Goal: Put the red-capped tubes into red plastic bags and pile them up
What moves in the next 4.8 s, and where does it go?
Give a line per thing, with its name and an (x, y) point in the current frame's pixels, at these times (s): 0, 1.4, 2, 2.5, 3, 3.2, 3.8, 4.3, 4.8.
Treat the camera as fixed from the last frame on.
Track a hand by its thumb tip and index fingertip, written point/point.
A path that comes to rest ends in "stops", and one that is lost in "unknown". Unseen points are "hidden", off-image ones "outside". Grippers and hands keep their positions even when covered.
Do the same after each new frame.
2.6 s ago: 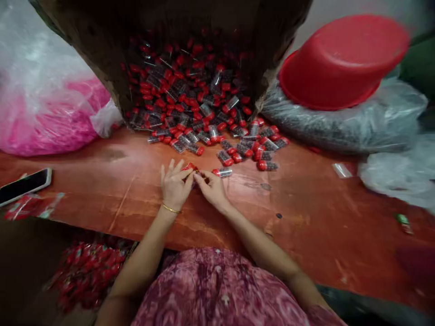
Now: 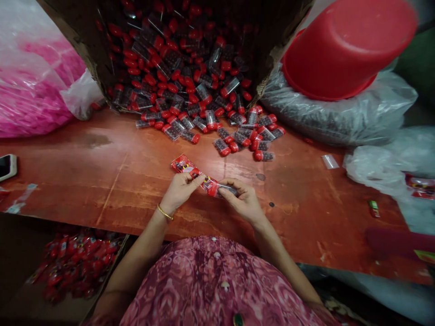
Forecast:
red printed plastic bag: (206, 184) (183, 170) (98, 184) stops
red-capped clear tube: (221, 189) (186, 171) (100, 182) stops
red printed plastic bag: hidden hidden (186, 167) (187, 161) (197, 170) (198, 170) (199, 166) (206, 174) (206, 174)
red-capped clear tube: (222, 148) (222, 148) (223, 166) (225, 165) (225, 165) (225, 165) (241, 172) (222, 194) (218, 194)
left hand: (208, 177)/(206, 183) (192, 171)/(197, 172) (191, 168)/(187, 162) (192, 166)/(191, 162) (203, 171)/(200, 172) (201, 170)/(199, 171) (199, 164)/(197, 168) (208, 173)/(208, 173) (208, 174)/(209, 176)
right hand: (220, 190)/(217, 188) (198, 175)/(205, 182) (234, 170)/(223, 165) (198, 173)/(197, 167) (206, 171)/(209, 184) (207, 168)/(206, 177) (241, 177)/(238, 168) (221, 193)/(222, 202) (217, 193)/(219, 203)

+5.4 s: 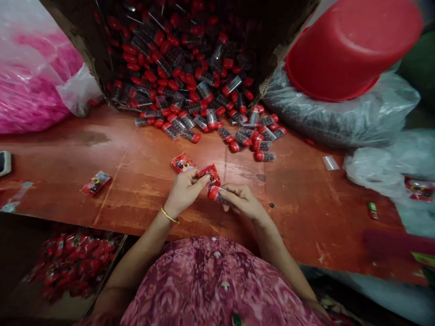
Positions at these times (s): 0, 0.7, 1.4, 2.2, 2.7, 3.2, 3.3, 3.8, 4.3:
red printed plastic bag: (209, 176) (205, 178) (208, 181) (195, 170) (207, 180) (199, 178) (200, 177) (205, 183) (205, 182)
red-capped clear tube: (220, 195) (217, 199) (217, 191) (230, 177) (228, 175) (228, 176) (229, 178) (222, 203) (218, 194)
left hand: (210, 175)/(210, 177) (207, 177)/(209, 180) (207, 176)/(206, 179) (210, 176)/(205, 175) (216, 186)/(213, 185) (198, 174)/(199, 178) (200, 173)/(200, 177) (207, 181)/(207, 183) (207, 180)/(207, 180)
right hand: (218, 192)/(220, 203) (216, 196)/(219, 208) (218, 192)/(215, 199) (226, 179)/(225, 178) (217, 184)/(214, 190) (228, 180)/(228, 171) (231, 183)/(228, 183) (226, 197)/(231, 215) (225, 191)/(225, 210)

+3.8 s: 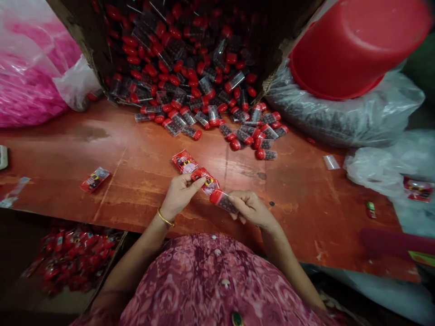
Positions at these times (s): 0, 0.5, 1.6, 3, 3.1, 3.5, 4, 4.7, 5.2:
red printed plastic bag: (205, 180) (206, 179) (207, 168) (211, 170) (208, 170) (210, 171) (212, 172) (183, 166) (92, 190)
red-capped clear tube: (223, 201) (219, 192) (216, 182) (216, 177) (214, 177) (214, 176) (217, 176) (188, 169) (93, 187)
left hand: (207, 178)/(207, 181) (208, 178)/(207, 177) (215, 174)/(215, 175) (231, 180)/(231, 176) (226, 177)/(229, 176) (225, 177)/(227, 182) (228, 176)/(229, 176) (195, 166)/(200, 165) (164, 156)/(161, 151)
right hand: (227, 195)/(231, 213) (226, 189)/(225, 207) (225, 180)/(216, 193) (230, 179)/(220, 184) (230, 178)/(220, 185) (230, 177)/(222, 185) (231, 175)/(222, 180) (201, 174)/(200, 168) (230, 155)/(221, 158)

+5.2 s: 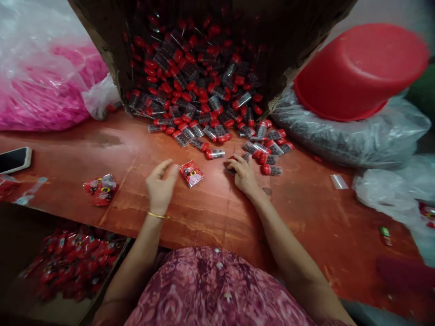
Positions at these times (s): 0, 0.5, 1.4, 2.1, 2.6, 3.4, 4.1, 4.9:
red printed plastic bag: (192, 173) (193, 172) (206, 173) (212, 168) (209, 169) (213, 175) (214, 182) (214, 177)
red-capped clear tube: (232, 167) (235, 167) (235, 167) (235, 167) (235, 167) (234, 201) (230, 204) (233, 193)
left hand: (174, 165)/(171, 160) (191, 171)/(191, 168) (206, 174)/(205, 179) (204, 169)/(197, 174) (213, 171)/(207, 175) (215, 175)/(210, 183) (216, 176)/(212, 186) (213, 174)/(209, 184)
right hand: (236, 168)/(227, 170) (218, 184)/(212, 182) (212, 174)/(207, 180) (223, 169)/(220, 180) (224, 171)/(217, 177) (241, 202)/(231, 201) (238, 204)/(228, 209) (237, 196)/(231, 194)

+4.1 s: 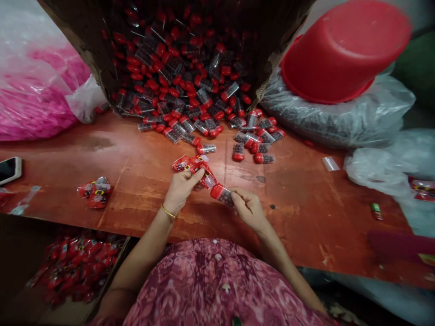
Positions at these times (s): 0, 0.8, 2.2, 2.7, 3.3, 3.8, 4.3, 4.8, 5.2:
red printed plastic bag: (205, 174) (205, 170) (211, 172) (207, 172) (206, 171) (213, 166) (202, 171) (201, 175) (176, 179)
red-capped clear tube: (223, 195) (227, 184) (220, 187) (216, 185) (213, 185) (217, 180) (210, 181) (207, 180) (181, 181)
left hand: (207, 169)/(205, 179) (205, 167)/(202, 177) (220, 182)/(217, 179) (216, 181)/(213, 178) (218, 175)/(217, 175) (213, 175)/(219, 180) (210, 170)/(210, 170) (213, 175)/(211, 182) (180, 171)/(189, 177)
right hand: (231, 194)/(222, 200) (231, 187)/(225, 185) (227, 186)/(218, 189) (223, 186)/(215, 186) (221, 189)/(214, 184) (224, 182)/(216, 183) (215, 184)/(210, 180) (213, 184)/(217, 181) (208, 180)/(210, 181)

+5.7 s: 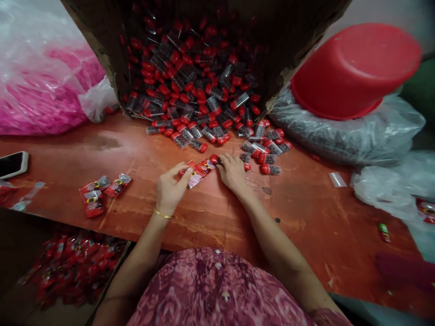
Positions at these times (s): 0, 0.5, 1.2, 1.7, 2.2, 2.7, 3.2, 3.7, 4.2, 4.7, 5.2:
red printed plastic bag: (206, 167) (204, 170) (218, 181) (210, 182) (213, 180) (217, 184) (217, 186) (217, 182) (216, 181) (219, 174) (216, 173)
red-capped clear tube: (218, 160) (230, 176) (236, 175) (236, 175) (236, 184) (232, 203) (230, 197) (232, 195) (230, 193) (221, 189) (223, 187)
left hand: (191, 169)/(188, 166) (202, 167)/(203, 168) (224, 189)/(224, 186) (210, 179)/(208, 180) (212, 174)/(208, 180) (215, 179)/(215, 183) (216, 181)/(215, 181) (215, 177)/(213, 179) (216, 176)/(213, 180) (225, 184)/(225, 187) (220, 182)/(225, 191)
right hand: (218, 165)/(215, 157) (226, 180)/(226, 172) (228, 178)/(225, 191) (223, 180)/(213, 186) (241, 188)/(242, 186) (241, 199)/(238, 196) (240, 197)/(238, 192) (237, 198)/(237, 191) (236, 196)/(235, 189) (223, 195)/(219, 198) (227, 189)/(223, 190)

